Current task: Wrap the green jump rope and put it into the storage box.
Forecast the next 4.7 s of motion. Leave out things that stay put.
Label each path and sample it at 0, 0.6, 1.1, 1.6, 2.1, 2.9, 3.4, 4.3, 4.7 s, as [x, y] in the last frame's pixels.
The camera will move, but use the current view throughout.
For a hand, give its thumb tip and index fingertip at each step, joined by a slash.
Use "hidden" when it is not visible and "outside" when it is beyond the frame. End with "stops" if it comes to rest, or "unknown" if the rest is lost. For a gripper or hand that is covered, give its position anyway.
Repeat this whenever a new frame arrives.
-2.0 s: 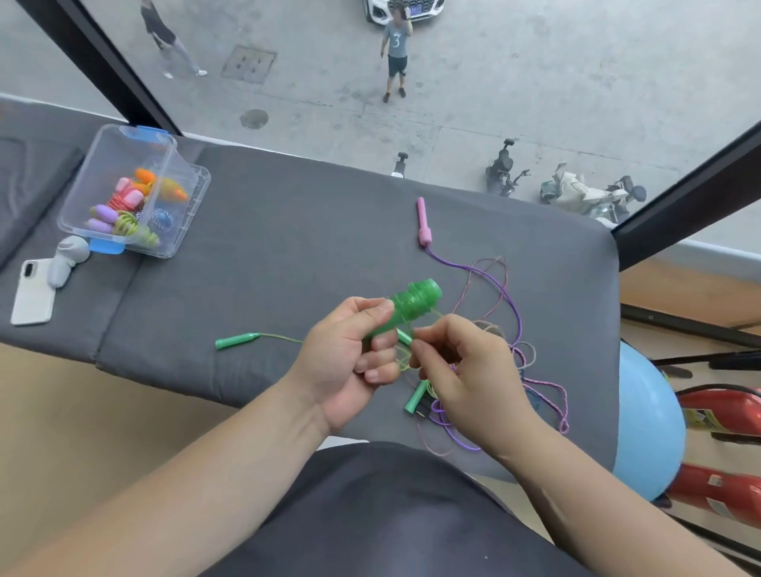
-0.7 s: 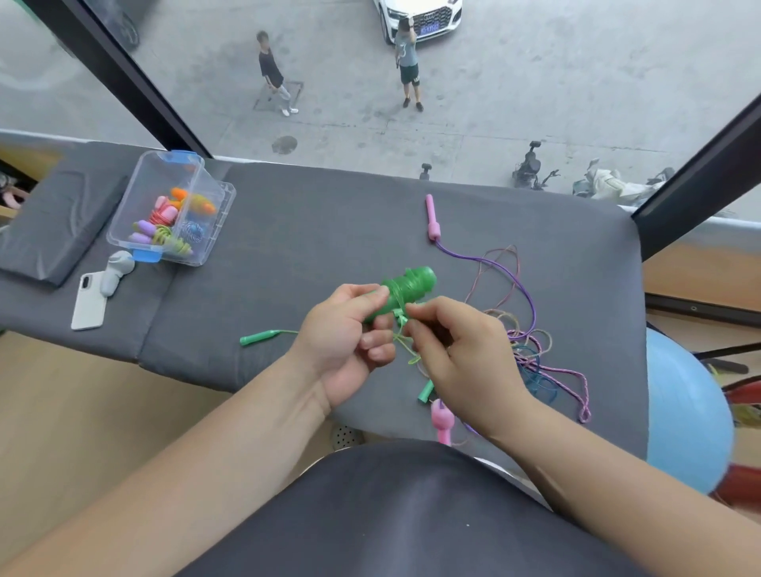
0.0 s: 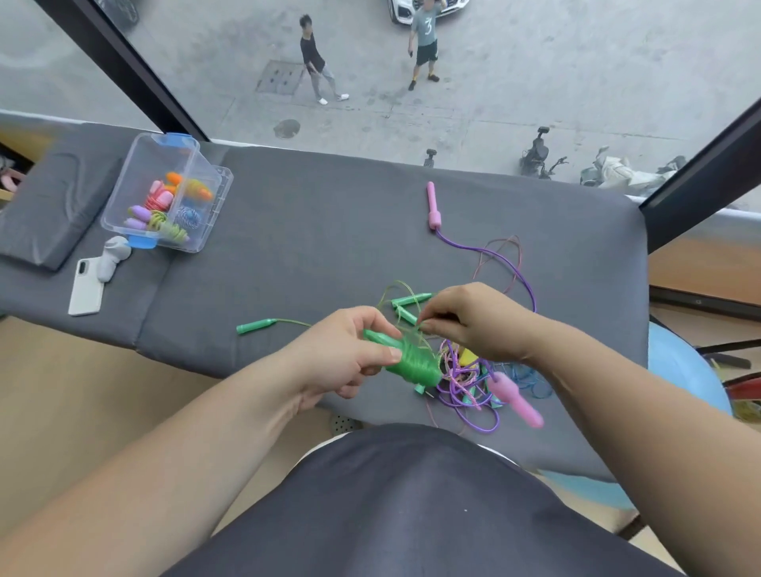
dark green coiled jump rope: [408, 360] [396, 307] [415, 278] [400, 283] [386, 274] [371, 278] [398, 287] [390, 276] [405, 277]
pink-handled purple jump rope: [505, 393] [426, 364] [466, 400] [456, 384] [439, 372] [474, 347] [441, 359] [445, 327] [443, 316]
left hand: [395, 354]/[393, 343] [394, 308]/[379, 298] [397, 277]/[389, 281] [381, 283]/[373, 290] [366, 278]/[370, 277] [351, 279]/[350, 284] [375, 284]/[374, 287] [369, 279]/[368, 279] [381, 277]/[379, 284]
right hand: [420, 323]/[419, 325] [412, 309]/[397, 303] [415, 315]/[402, 283] [423, 345]/[418, 327] [428, 349]/[430, 345] [456, 346]/[478, 337] [453, 367]/[440, 345] [464, 341]/[456, 326] [436, 311]/[455, 316]

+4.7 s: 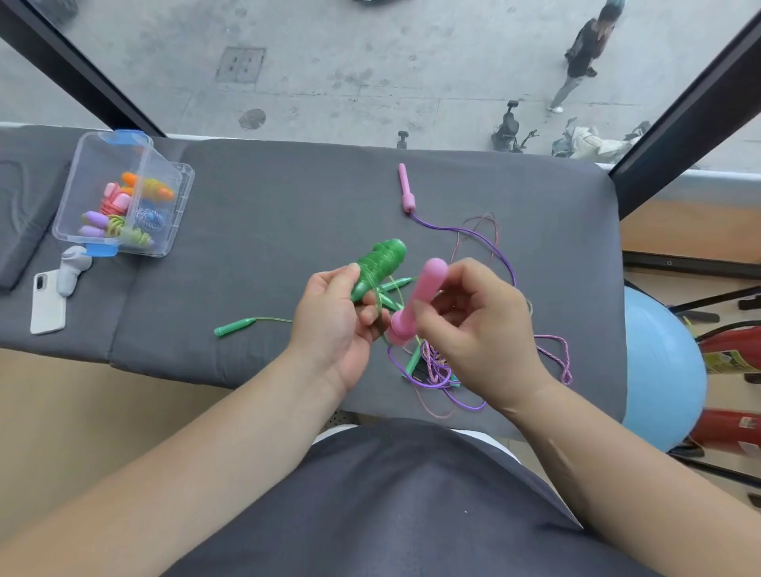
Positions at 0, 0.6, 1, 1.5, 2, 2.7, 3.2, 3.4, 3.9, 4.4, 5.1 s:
dark green coiled jump rope: [378, 264] [377, 236] [378, 261] [386, 247] [394, 241] [364, 230] [411, 248] [404, 247] [433, 257] [436, 260] [434, 240]
pink-handled purple jump rope: [417, 302] [445, 268] [407, 249] [393, 265] [392, 264] [462, 306] [453, 366] stops
left hand: [354, 267]/[352, 274] [360, 241]/[375, 253] [364, 258]/[367, 258] [368, 256]/[386, 251] [376, 257]/[381, 250] [344, 231]/[339, 234] [389, 256]/[381, 253] [387, 253]/[377, 251] [408, 251]/[397, 262] [415, 266]/[433, 286] [414, 252]/[419, 232]
right hand: [411, 298]/[430, 301] [420, 284]/[391, 275] [418, 296]/[406, 273] [435, 309]/[413, 289] [427, 305]/[437, 303] [481, 315]/[475, 297] [398, 286]/[403, 312] [400, 285]/[430, 311] [432, 298]/[435, 326] [423, 290]/[412, 272] [440, 259]/[448, 278]

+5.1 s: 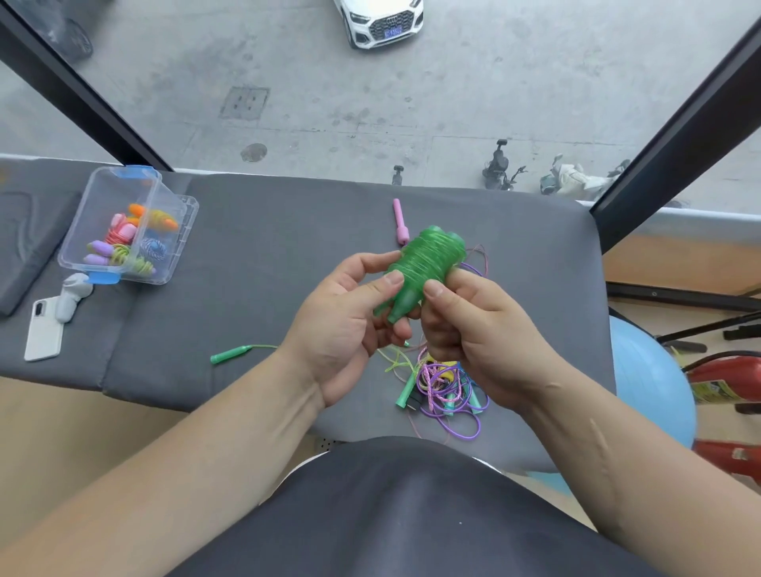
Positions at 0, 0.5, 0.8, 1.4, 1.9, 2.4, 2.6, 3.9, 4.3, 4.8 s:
dark green coiled jump rope: [422, 269] [415, 294] [409, 323] [396, 316] [378, 323] [372, 367] [385, 338] [371, 321] [379, 338] [375, 339]
left hand: [404, 280]/[408, 261] [369, 335]/[415, 262] [407, 324]/[439, 276] [408, 306]/[397, 316] [381, 305]/[383, 315] [389, 334]/[389, 354] [400, 335]/[389, 340] [376, 335]/[374, 338] [381, 306]/[381, 324] [373, 309]/[370, 325]
right hand: [427, 287]/[436, 304] [422, 306]/[452, 308] [422, 301]/[440, 314] [412, 344]/[411, 335] [436, 310]/[433, 323] [399, 330]/[401, 336] [411, 316]/[406, 316] [387, 303]/[392, 316] [390, 315]/[396, 322] [365, 328]/[385, 338]

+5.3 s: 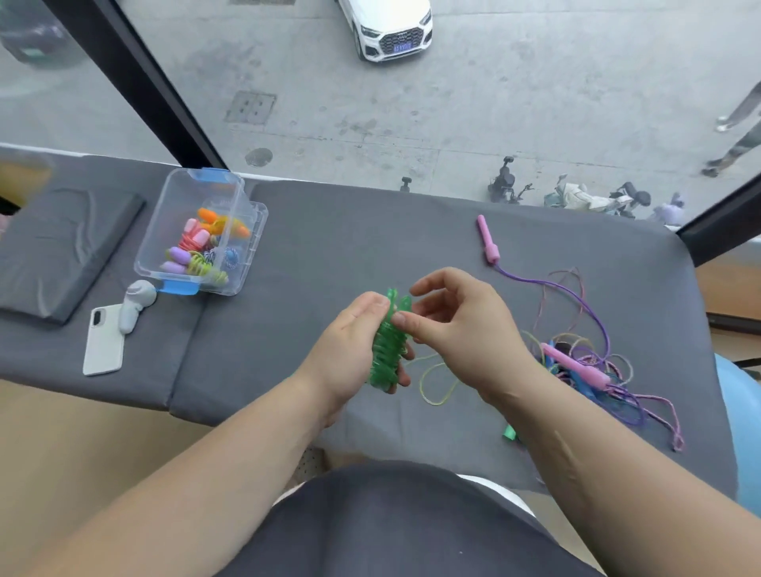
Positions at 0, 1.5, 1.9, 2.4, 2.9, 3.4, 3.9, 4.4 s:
dark green coiled jump rope: [389, 340] [186, 230] [211, 222] [213, 220] [207, 224] stops
left hand: [384, 302]/[402, 327] [102, 221]/[105, 213] [135, 242]/[144, 224] [134, 240]/[146, 223] [147, 263]/[157, 252] [271, 366]/[280, 352] [332, 400]/[333, 380] [355, 381]/[356, 362]
right hand: [394, 320]/[413, 299] [138, 225]/[159, 205] [179, 218]/[186, 216] [165, 229]/[180, 232] [170, 286]/[196, 288] [293, 419]/[319, 421] [408, 433]/[425, 429] [437, 394]/[451, 388]

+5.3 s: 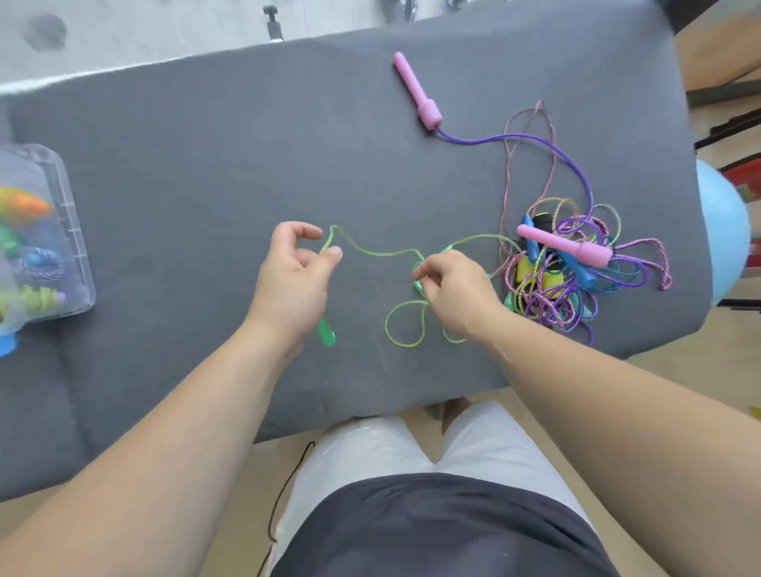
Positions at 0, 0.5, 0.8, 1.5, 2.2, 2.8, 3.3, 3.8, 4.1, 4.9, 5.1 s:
green-handled jump rope with lime cord: [375, 253] [409, 277] [305, 219] [396, 336] [274, 287] [329, 415] [266, 412] [285, 485] [316, 430] [495, 492] [706, 566]
left hand: [331, 247]/[324, 234] [343, 251]/[326, 291] [26, 122]/[44, 173] [361, 360]/[355, 395] unknown
right hand: [428, 276]/[416, 280] [475, 335]/[478, 331] [557, 346]/[577, 373] outside/[654, 35] [465, 378]/[474, 392] [484, 206]/[440, 330] [482, 258]/[445, 252] [308, 453]/[308, 484] [420, 311]/[352, 344] [554, 469]/[457, 345] [736, 517]/[649, 525]

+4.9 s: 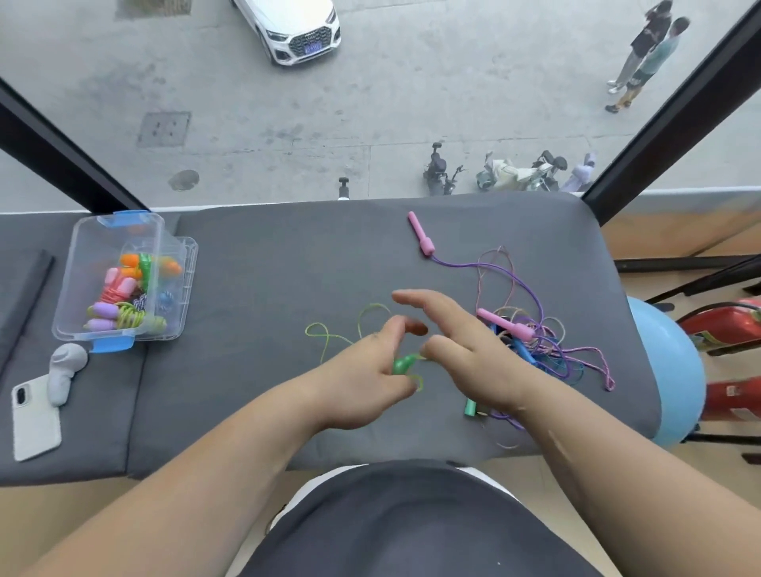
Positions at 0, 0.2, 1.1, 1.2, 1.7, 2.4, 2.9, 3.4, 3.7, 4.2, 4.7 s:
green-handled jump rope with lime cord: [402, 362] [458, 365] [546, 393] [525, 393] [524, 403] [539, 391] [537, 392] [537, 391] [539, 396] [563, 405] [561, 411]
left hand: [413, 374]/[427, 332] [455, 370]/[469, 355] [542, 415]/[551, 410] [534, 397]/[531, 386] [518, 410]/[514, 384] [544, 342]/[540, 354] [535, 349]/[530, 356] [553, 349]/[539, 365] [597, 414]/[540, 386] [577, 433]/[558, 402] [583, 436]/[571, 396]
right hand: [422, 345]/[394, 303] [456, 332]/[448, 359] [619, 346]/[614, 389] [604, 360]/[596, 401] [618, 372]/[623, 410] [563, 418]/[580, 418] [566, 408]/[575, 405] [536, 414]/[564, 396] [563, 413]/[580, 401] [589, 419]/[584, 395] [572, 430]/[572, 408]

